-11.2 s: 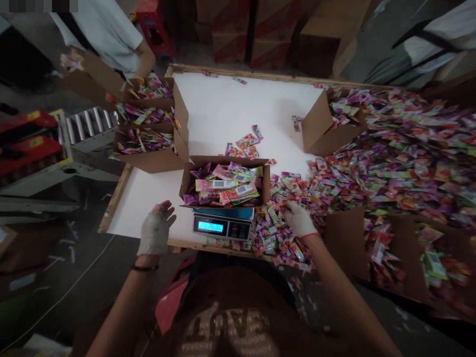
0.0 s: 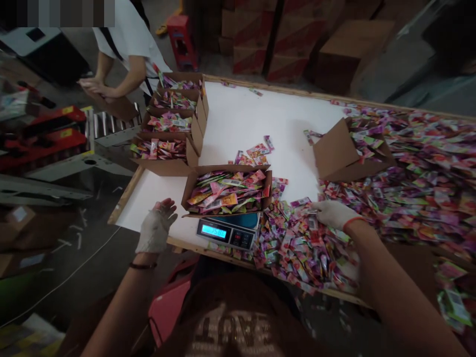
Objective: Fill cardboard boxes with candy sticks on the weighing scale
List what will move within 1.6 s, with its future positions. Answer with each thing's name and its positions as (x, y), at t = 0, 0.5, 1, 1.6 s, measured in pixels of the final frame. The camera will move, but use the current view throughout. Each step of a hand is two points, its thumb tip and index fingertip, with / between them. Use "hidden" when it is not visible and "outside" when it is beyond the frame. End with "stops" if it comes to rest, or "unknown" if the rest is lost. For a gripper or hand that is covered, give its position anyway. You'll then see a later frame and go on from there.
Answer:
handful of wrapped candy sticks: hidden (267, 182) (295, 179) hidden

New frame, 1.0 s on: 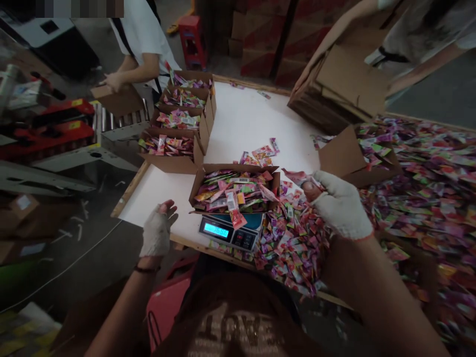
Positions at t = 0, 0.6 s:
right hand: (299, 182)/(300, 189) (284, 182)/(282, 166)

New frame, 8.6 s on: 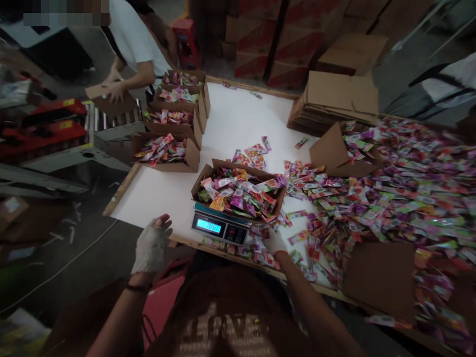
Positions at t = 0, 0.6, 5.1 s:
left hand: (162, 219)/(165, 217) (183, 190)/(184, 191) (170, 202)/(173, 200)

